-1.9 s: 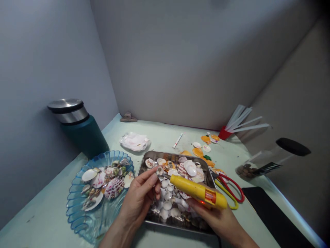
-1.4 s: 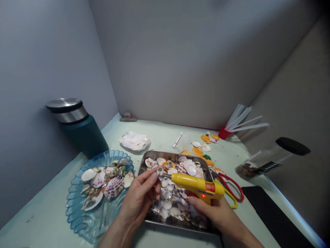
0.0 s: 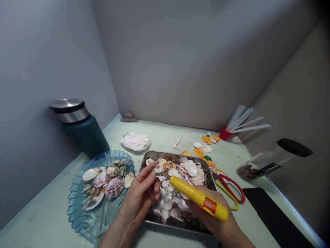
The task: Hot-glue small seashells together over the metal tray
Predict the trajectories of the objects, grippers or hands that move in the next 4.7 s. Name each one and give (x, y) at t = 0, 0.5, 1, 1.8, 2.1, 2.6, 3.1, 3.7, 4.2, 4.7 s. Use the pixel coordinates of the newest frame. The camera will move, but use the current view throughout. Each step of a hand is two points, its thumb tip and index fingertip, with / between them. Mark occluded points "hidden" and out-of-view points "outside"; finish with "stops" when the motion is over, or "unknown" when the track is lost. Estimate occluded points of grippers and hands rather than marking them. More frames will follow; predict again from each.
left hand: (157, 172)/(158, 163) (158, 174)/(159, 166) (160, 175)/(158, 166) (162, 177)/(160, 166) (161, 178)/(159, 167) (161, 178)/(160, 167) (160, 178)/(158, 165) (158, 174)/(161, 166) stops
right hand: (188, 201)/(189, 203) (188, 201)/(188, 202) (188, 201)/(190, 205) (191, 199)/(190, 202) (191, 201)/(190, 197) (192, 203)/(192, 191) (190, 200)/(190, 204) (190, 200)/(189, 203) (189, 202)/(190, 207) (189, 201)/(192, 208)

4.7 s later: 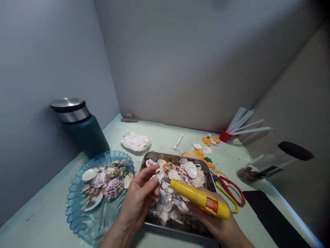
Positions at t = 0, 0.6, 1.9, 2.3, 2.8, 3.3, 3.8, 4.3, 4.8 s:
yellow hot glue gun: (200, 198) (200, 198) (201, 186) (202, 184) (201, 184) (201, 184) (202, 183) (202, 188) (201, 188)
right hand: (189, 204)/(192, 210) (189, 205)/(191, 210) (194, 200)/(191, 205) (194, 200)/(194, 209) (194, 199)/(193, 207) (194, 197)/(190, 202) (193, 194)/(191, 201) (191, 199)/(189, 199) (188, 199)/(187, 196)

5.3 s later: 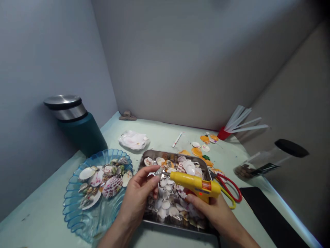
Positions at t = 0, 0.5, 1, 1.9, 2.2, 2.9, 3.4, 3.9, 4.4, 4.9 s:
left hand: (160, 176)/(158, 168) (160, 174)/(160, 167) (159, 175)/(158, 167) (159, 174)/(161, 166) (158, 173)/(162, 165) (159, 173)/(163, 166) (158, 172)/(166, 170) (158, 173)/(164, 171) (158, 172)/(161, 169) (159, 174)/(160, 167)

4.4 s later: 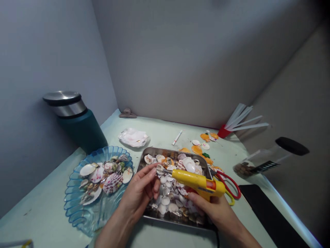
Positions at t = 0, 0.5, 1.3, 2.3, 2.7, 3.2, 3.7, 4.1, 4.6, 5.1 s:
right hand: (187, 193)/(185, 189) (186, 195)/(185, 193) (187, 194)/(186, 191) (187, 192)/(184, 186) (187, 191)/(184, 186) (187, 191)/(185, 186) (186, 193)/(183, 183) stops

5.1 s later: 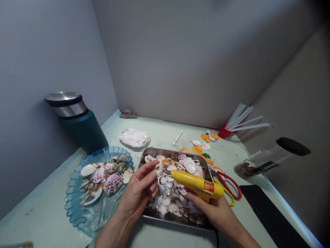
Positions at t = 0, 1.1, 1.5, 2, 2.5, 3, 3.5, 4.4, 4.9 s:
right hand: (186, 194)/(183, 185) (187, 196)/(183, 187) (185, 196)/(182, 186) (187, 194)/(184, 185) (187, 196)/(184, 186) (187, 195)/(184, 186) (190, 189)/(188, 180) unknown

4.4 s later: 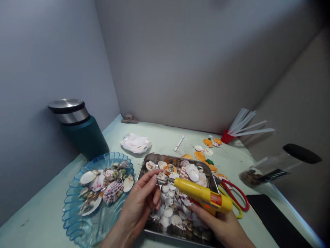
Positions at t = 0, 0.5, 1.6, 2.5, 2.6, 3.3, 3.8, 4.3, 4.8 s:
left hand: (157, 175)/(162, 172) (158, 175)/(160, 171) (158, 175)/(161, 172) (161, 181)/(159, 171) (162, 181)/(159, 171) (160, 180)/(157, 170) (159, 178)/(159, 171) (162, 180)/(160, 173) (162, 180)/(160, 173)

